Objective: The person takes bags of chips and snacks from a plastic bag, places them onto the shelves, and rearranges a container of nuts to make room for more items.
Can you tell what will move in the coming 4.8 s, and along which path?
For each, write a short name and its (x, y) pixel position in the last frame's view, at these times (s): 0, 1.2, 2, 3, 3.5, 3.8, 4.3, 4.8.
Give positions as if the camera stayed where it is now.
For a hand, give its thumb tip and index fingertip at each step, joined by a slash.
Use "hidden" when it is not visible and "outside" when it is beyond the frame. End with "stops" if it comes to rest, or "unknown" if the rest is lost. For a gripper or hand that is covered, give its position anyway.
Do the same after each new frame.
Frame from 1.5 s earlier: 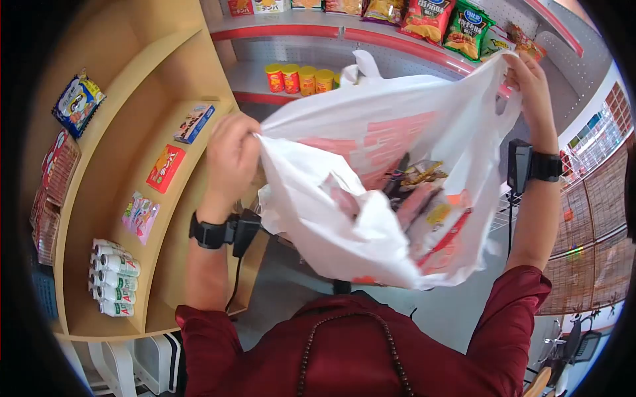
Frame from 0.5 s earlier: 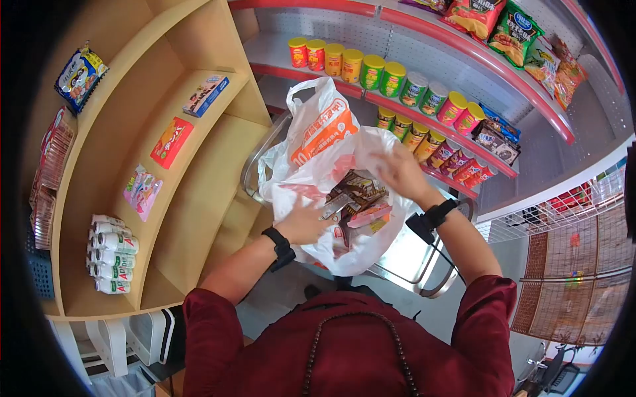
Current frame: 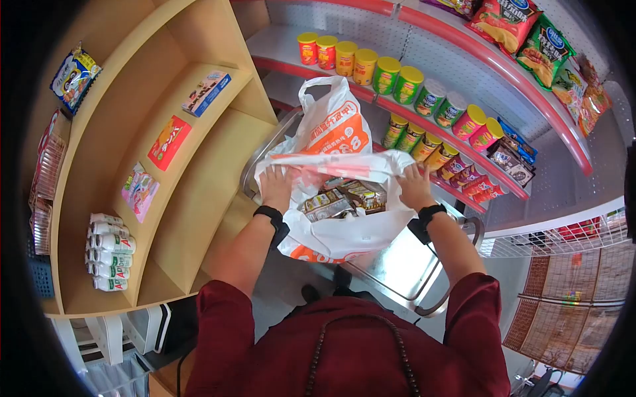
white plastic bag of snacks: (340, 206) (345, 219) (344, 209) stops
black and red snack bag: hidden hidden (343, 192) (168, 214) (143, 194) (139, 202) (115, 182) (120, 189)
left hand: (284, 184)/(287, 169) (311, 203)/(316, 189) (267, 226)/(266, 220) (166, 236)/(166, 224) (130, 212)/(124, 204) (117, 201)/(102, 175) (116, 211)/(118, 199) (121, 218)/(124, 210)
right hand: (403, 192)/(398, 176) (399, 179)/(401, 168) (356, 193)/(344, 179) (168, 185)/(170, 166) (166, 183)/(168, 151) (157, 193)/(151, 170) (118, 191)/(124, 168) (125, 194)/(129, 179)

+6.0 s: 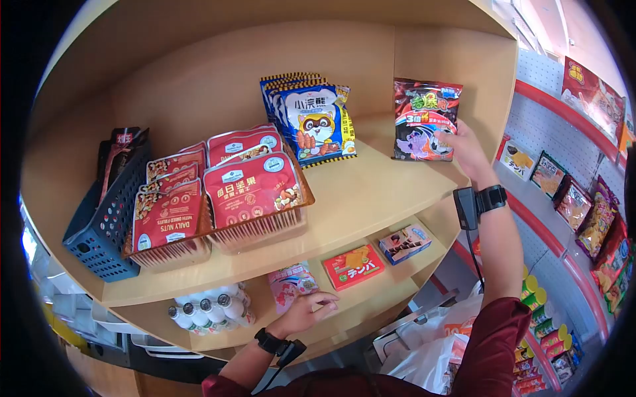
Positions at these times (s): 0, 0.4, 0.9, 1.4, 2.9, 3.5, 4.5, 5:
black and red snack bag: (425, 120) (434, 115) (396, 131) (384, 98) (344, 77) (349, 83) stops
left hand: (332, 307)/(335, 301) (341, 306)/(343, 299) (333, 303)/(336, 298) (332, 305)/(334, 298) (323, 307)/(325, 301) (319, 313)/(321, 305) (176, 310)/(168, 305) (149, 268)/(144, 249)
right hand: (439, 130)/(438, 117) (447, 123)/(445, 113) (410, 139)/(401, 126) (400, 106)/(399, 97) (325, 78)/(329, 82) (321, 104)/(324, 79) (329, 126)/(328, 118) (301, 223)/(297, 203)

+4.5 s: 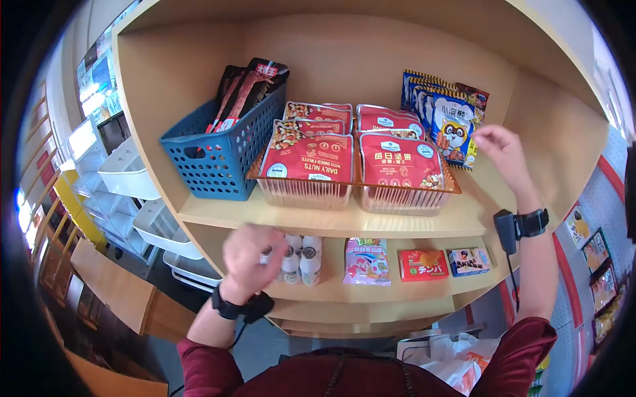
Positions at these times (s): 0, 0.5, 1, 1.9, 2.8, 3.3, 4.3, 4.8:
yellow raccoon snack bag: hidden hidden hidden hidden hidden hidden outside (453, 392)
clear tub of red nut packs (English label): (308, 159) (311, 156) (310, 154) (302, 142) stops
clear tub of red nut packs (Chinese label): (400, 163) (399, 164) (396, 160) (389, 156) (384, 145) stops
blue perforated basket of snacks: (221, 147) (221, 147) (221, 147) (227, 138) (224, 133) stops
left hand: (288, 246)/(287, 239) (288, 197)/(302, 177) (293, 195)/(302, 177) (262, 196)/(257, 166) (290, 246)/(297, 234) (391, 347)/(399, 343) outside/(463, 389) (446, 395)/(448, 383)
right hand: (478, 140)/(477, 133) (446, 206)/(446, 190) (440, 200)/(441, 185) (431, 193)/(430, 180) (537, 307)/(539, 300) outside outside (468, 396)/(466, 392)

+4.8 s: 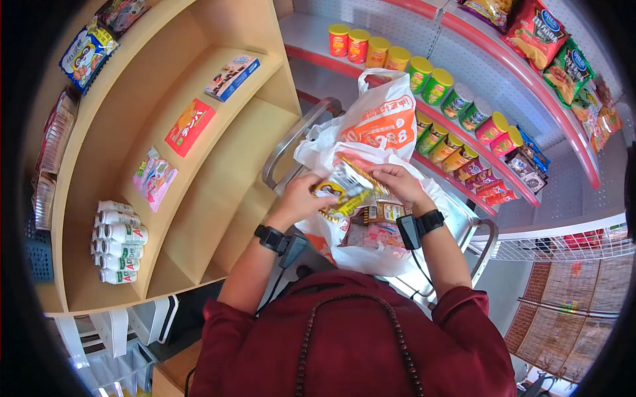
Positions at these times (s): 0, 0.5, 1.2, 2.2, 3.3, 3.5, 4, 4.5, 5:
yellow raccoon snack bag: (345, 189) (275, 165) (258, 173) (189, 181) hidden outside outside outside outside
yellow raccoon snack bag: hidden (372, 190) (393, 193) (166, 175) hidden hidden outside (107, 13) outside
left hand: (333, 200)/(323, 186) (273, 175)/(269, 170) (250, 184)/(250, 178) (181, 205)/(177, 189) (145, 155)/(145, 138) (149, 151)/(150, 137) (157, 141)/(158, 129) (152, 143)/(156, 133) (145, 155)/(148, 145)
right hand: (374, 178)/(366, 174) (365, 204)/(359, 189) (422, 184)/(424, 179) (215, 202)/(216, 186) outside outside outside outside outside

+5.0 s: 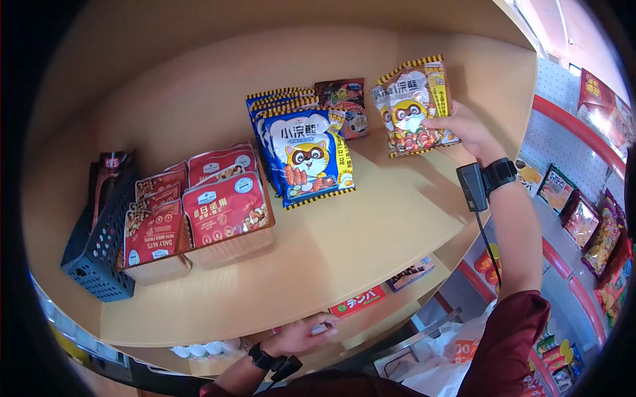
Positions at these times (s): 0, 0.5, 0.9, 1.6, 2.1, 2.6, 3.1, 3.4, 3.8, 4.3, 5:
black and red snack bag: (344, 105) (344, 105) (344, 105) (344, 105) (357, 106) (380, 106) (362, 116) stops
yellow raccoon snack bag: (415, 107) (432, 245) (337, 353) (329, 342) (339, 332) (342, 328) (354, 334) (376, 344) (419, 335) (398, 118) (346, 114)
yellow raccoon snack bag: (385, 107) (386, 221) (322, 328) (320, 322) (327, 319) (334, 317) (342, 314) (373, 317) (405, 312) (380, 89) (331, 100)
left hand: (335, 333)/(338, 321) (340, 363)/(337, 317) (336, 378)/(325, 328) (303, 348)/(294, 324) (308, 339)/(306, 314) (311, 331)/(310, 312) (327, 350)/(309, 319) (363, 361)/(341, 324) (382, 365)/(370, 313) (342, 346)/(345, 322) (306, 302)/(318, 305)
right hand: (426, 124)/(425, 106) (434, 273)/(427, 202) (344, 371)/(349, 314) (368, 113)/(375, 96) (368, 110)/(379, 108) (387, 105)/(390, 106) (402, 177)/(389, 163) (407, 362)/(393, 297) (455, 306)/(457, 280) (409, 98)/(410, 84) (361, 109)/(377, 100)

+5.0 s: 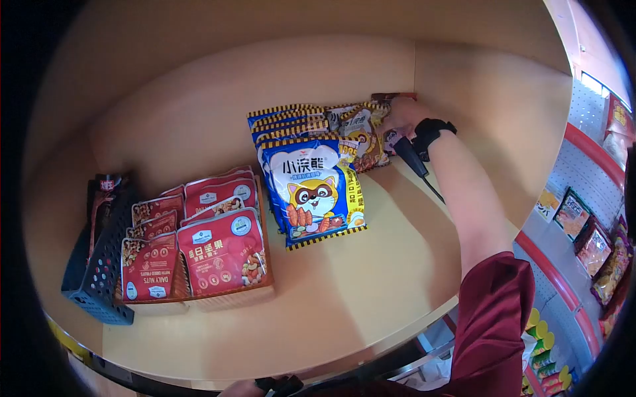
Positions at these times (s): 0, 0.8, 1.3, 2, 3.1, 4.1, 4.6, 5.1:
left hand: (309, 336)/(321, 339) (323, 380)/(324, 370) outside outside outside outside outside outside
right hand: (376, 131)/(394, 120) (430, 136)/(422, 130) (504, 381)/(500, 378) outside outside outside outside outside

